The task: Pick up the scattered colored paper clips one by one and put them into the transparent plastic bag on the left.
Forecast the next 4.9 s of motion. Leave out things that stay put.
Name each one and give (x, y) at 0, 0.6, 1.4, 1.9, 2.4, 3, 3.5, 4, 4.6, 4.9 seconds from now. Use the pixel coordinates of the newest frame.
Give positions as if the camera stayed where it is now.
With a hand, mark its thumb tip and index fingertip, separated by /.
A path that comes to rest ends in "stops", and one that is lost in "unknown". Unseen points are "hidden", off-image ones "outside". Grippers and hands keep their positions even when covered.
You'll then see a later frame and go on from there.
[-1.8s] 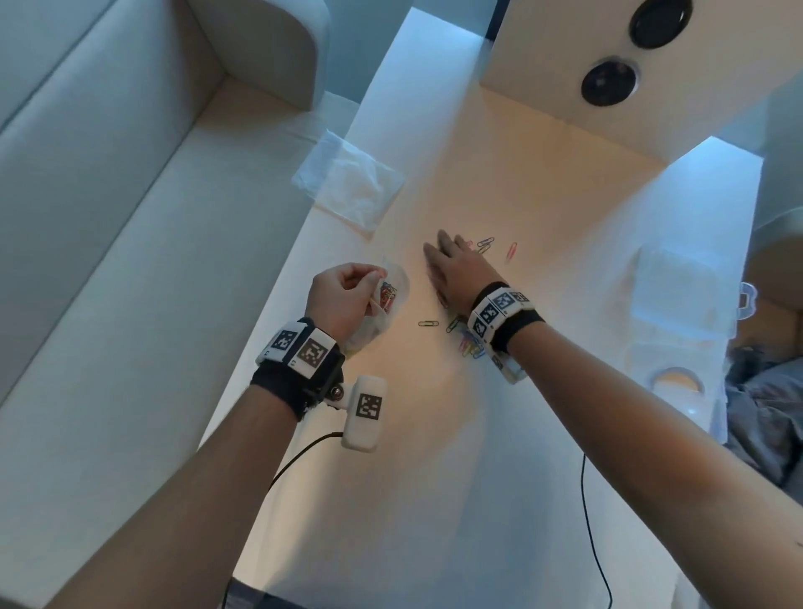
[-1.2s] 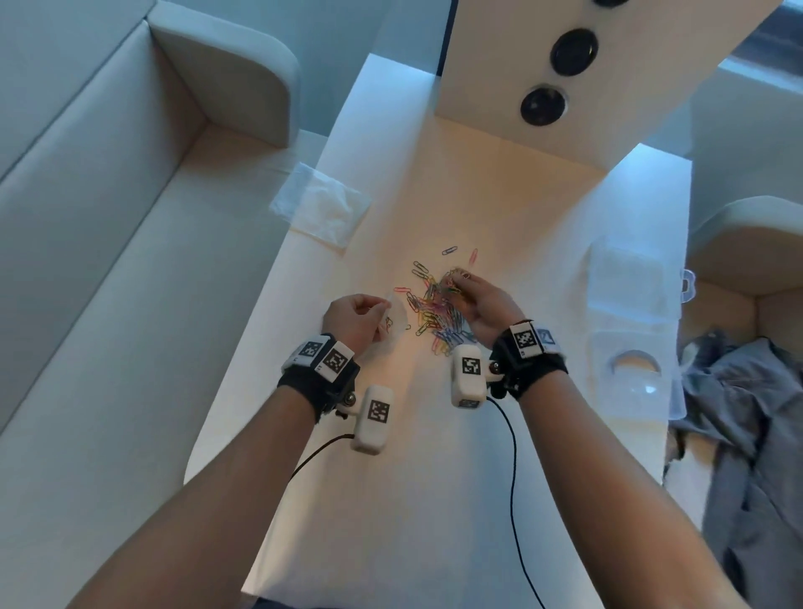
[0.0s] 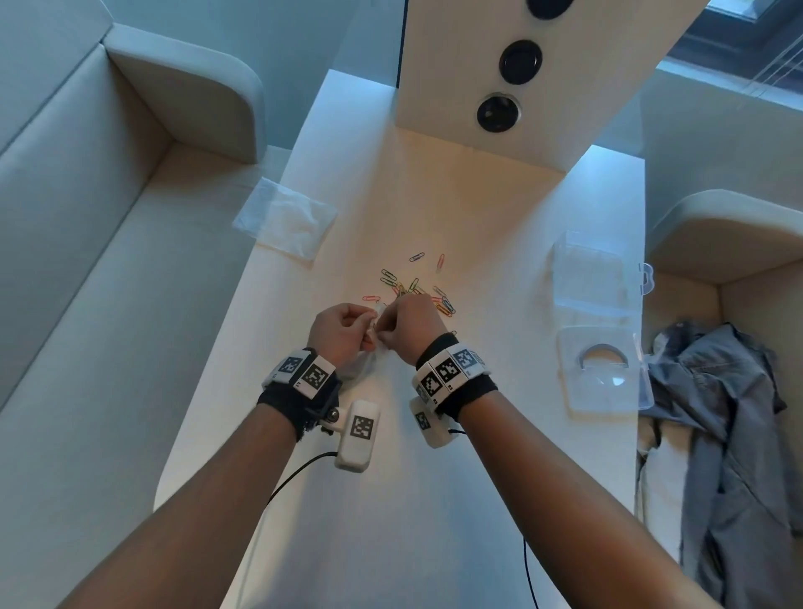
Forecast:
clear zip bag of paper clips: (365, 352) (325, 334) (358, 343) (369, 351) (360, 345) (338, 355) (361, 355) (365, 357) (364, 358) (351, 366)
bunch of colored paper clips: (415, 294) (395, 313) (405, 327) (405, 327) (405, 327) (385, 323) (397, 325) stops
left hand: (369, 315)/(375, 317) (309, 301)/(316, 301) (347, 320)/(351, 323) (363, 325)/(365, 327) (354, 316)/(358, 320) (327, 327)/(332, 328) (354, 328)/(356, 331) (363, 329)/(364, 330) (362, 328)/(363, 329) (354, 328)/(356, 328)
right hand: (379, 327)/(376, 330) (400, 270)/(414, 261) (431, 297)/(428, 291) (385, 339)/(373, 327) (402, 311)/(390, 306) (417, 325)/(408, 325) (441, 317)/(437, 309) (379, 357)/(371, 336) (374, 337)/(370, 331) (362, 343)/(365, 354)

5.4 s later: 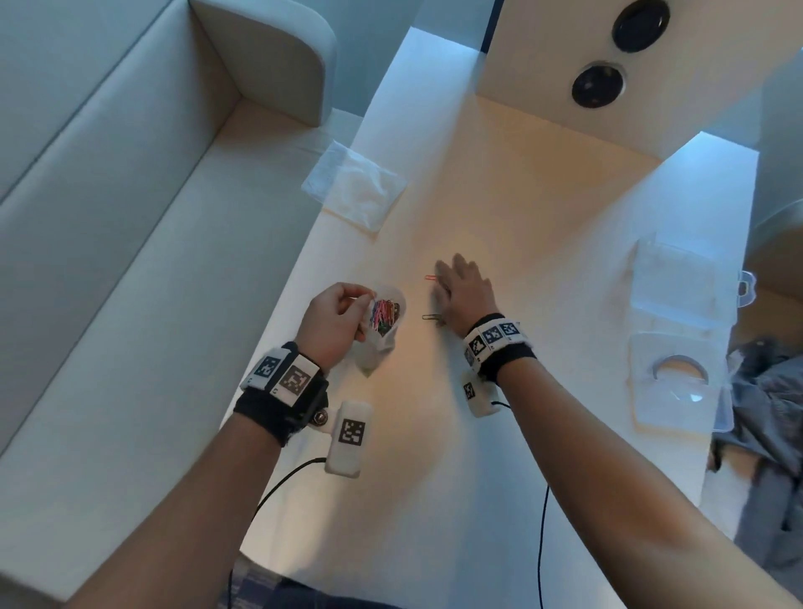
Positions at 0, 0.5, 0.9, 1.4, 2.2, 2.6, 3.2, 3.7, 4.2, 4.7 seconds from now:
clear zip bag of paper clips: (380, 326) (400, 340) (425, 342) (427, 342) (416, 343) (413, 344) (423, 359) (434, 360) (420, 378) (392, 362)
bunch of colored paper clips: (442, 301) (459, 331) (489, 333) (489, 333) (489, 333) (486, 346) (499, 381) stops
left hand: (364, 296)/(371, 295) (391, 313)/(395, 314) (422, 316)/(424, 319) (423, 314)/(425, 314) (410, 312)/(410, 316) (408, 315)/(408, 317) (417, 331)/(416, 334) (430, 336)/(429, 339) (428, 336)/(430, 339) (380, 334)/(381, 333)
right hand: (439, 286)/(443, 265) (475, 336)/(457, 321) (501, 295)/(497, 291) (451, 327)/(435, 318) (467, 271)/(460, 263) (473, 364)/(461, 323) (488, 332)/(490, 326) (449, 347)/(442, 342) (443, 351)/(439, 354) (492, 310)/(497, 301)

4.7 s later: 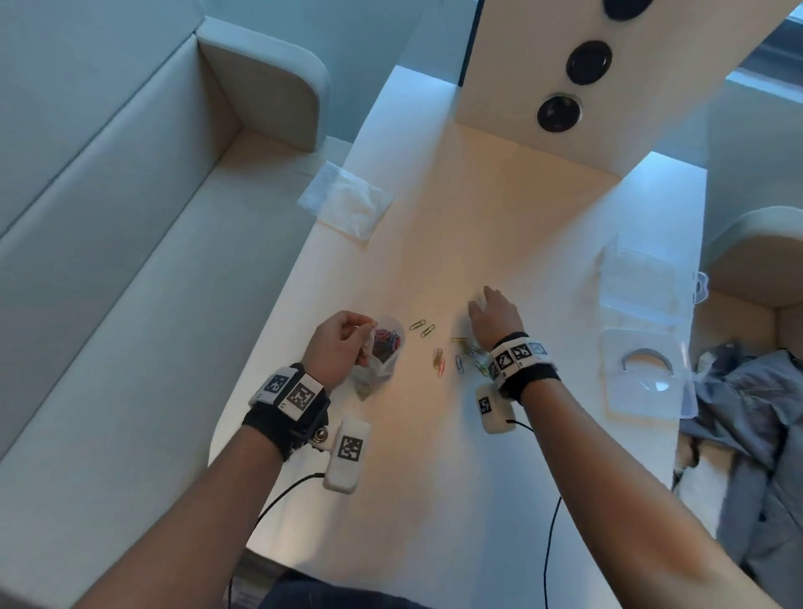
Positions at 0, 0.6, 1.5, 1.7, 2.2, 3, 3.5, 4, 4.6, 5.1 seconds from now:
clear zip bag of paper clips: (380, 352) (372, 356) (427, 370) (434, 371) (426, 369) (406, 376) (423, 381) (441, 379) (423, 380) (402, 388)
bunch of colored paper clips: (454, 358) (453, 357) (477, 374) (477, 374) (477, 374) (475, 381) (483, 380) (454, 376) (484, 396) (487, 384)
left hand: (368, 325)/(370, 326) (364, 332)/(365, 333) (423, 343)/(421, 348) (432, 345)/(430, 350) (416, 339)/(417, 341) (399, 348)/(402, 349) (419, 354)/(419, 357) (436, 355)/(437, 356) (418, 348)/(421, 349) (393, 359)/(397, 358)
right hand: (472, 307)/(477, 300) (455, 379)/(448, 345) (474, 345)/(469, 336) (446, 358)/(441, 357) (498, 325)/(489, 314) (506, 404)/(482, 384) (498, 360)/(498, 358) (461, 369)/(451, 362) (471, 345)/(453, 342) (477, 402)/(462, 367)

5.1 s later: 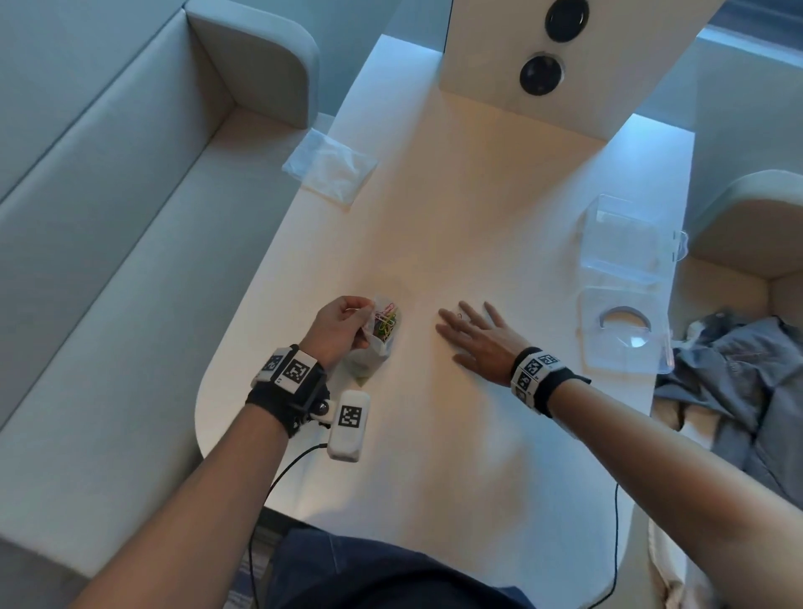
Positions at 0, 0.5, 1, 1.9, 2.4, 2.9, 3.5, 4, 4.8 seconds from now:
clear zip bag of paper clips: (376, 335) (381, 338) (392, 340) (410, 341) (405, 332) (400, 342) (398, 348) (408, 356) (423, 341)
bunch of colored paper clips: (463, 335) (469, 332) (470, 337) (424, 322) hidden hidden hidden hidden hidden
left hand: (368, 308)/(372, 307) (380, 308)/(382, 309) (393, 312)/(394, 313) (421, 306)/(418, 309) (391, 302)/(394, 302) (394, 315)/(395, 317) (395, 322)/(395, 322) (409, 320)/(410, 322) (411, 324)/(404, 321)
right hand: (455, 356)/(441, 323) (501, 379)/(479, 355) (483, 333)/(479, 335) (430, 317)/(424, 318) (470, 317)/(473, 314) (464, 370)/(460, 370) (479, 346)/(475, 351) (427, 325)/(431, 319) (442, 336)/(445, 339)

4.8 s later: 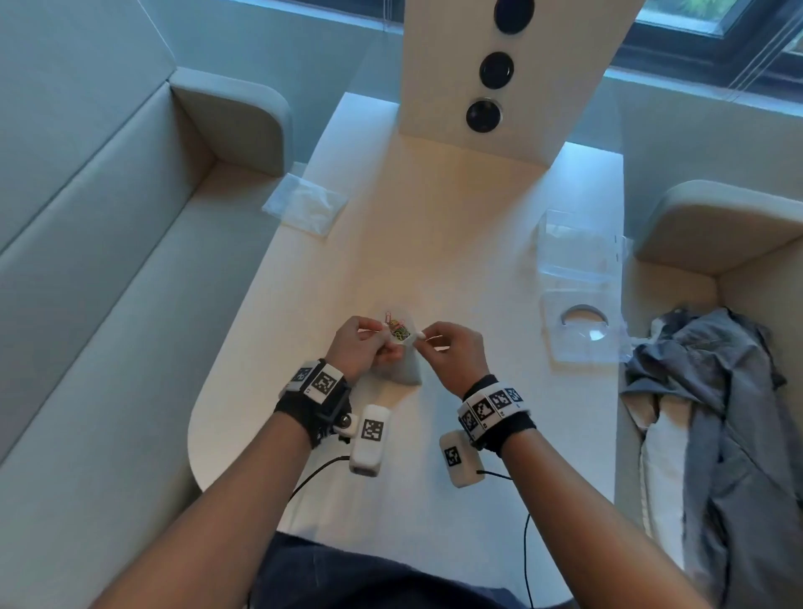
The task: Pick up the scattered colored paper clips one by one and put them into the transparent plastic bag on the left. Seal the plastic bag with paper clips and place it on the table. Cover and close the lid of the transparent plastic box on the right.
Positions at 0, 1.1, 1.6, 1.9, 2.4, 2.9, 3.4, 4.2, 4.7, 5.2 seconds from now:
clear zip bag of paper clips: (399, 347) (385, 333) (357, 326) stops
stack of empty clear plastic bags: (305, 205) (305, 205) (305, 205) (312, 193) (344, 156) (457, 302) (470, 351) (481, 352) hidden hidden
transparent plastic box: (580, 249) (580, 249) (580, 249) (575, 246) (482, 252) (453, 349) (465, 373) stops
transparent box lid with handle: (583, 326) (583, 326) (583, 326) (583, 326) (583, 326) (583, 326) (583, 326) (593, 332) (498, 330) (472, 358)
left hand: (387, 331)/(380, 329) (357, 300)/(353, 303) (333, 257)/(340, 248) (341, 238)/(342, 221) (326, 163)/(336, 129) (441, 317)/(459, 316) (472, 358)/(470, 357) (461, 361)/(481, 364) (436, 330)/(438, 329) (438, 369)/(428, 349)
right hand: (415, 340)/(418, 343) (416, 310)/(416, 314) (449, 261)/(444, 254) (552, 276)/(558, 256) (473, 268)/(467, 271) (442, 373)/(448, 375) (495, 360)/(493, 357) (607, 337)/(628, 343) (539, 331)/(547, 318) (510, 362)/(521, 359)

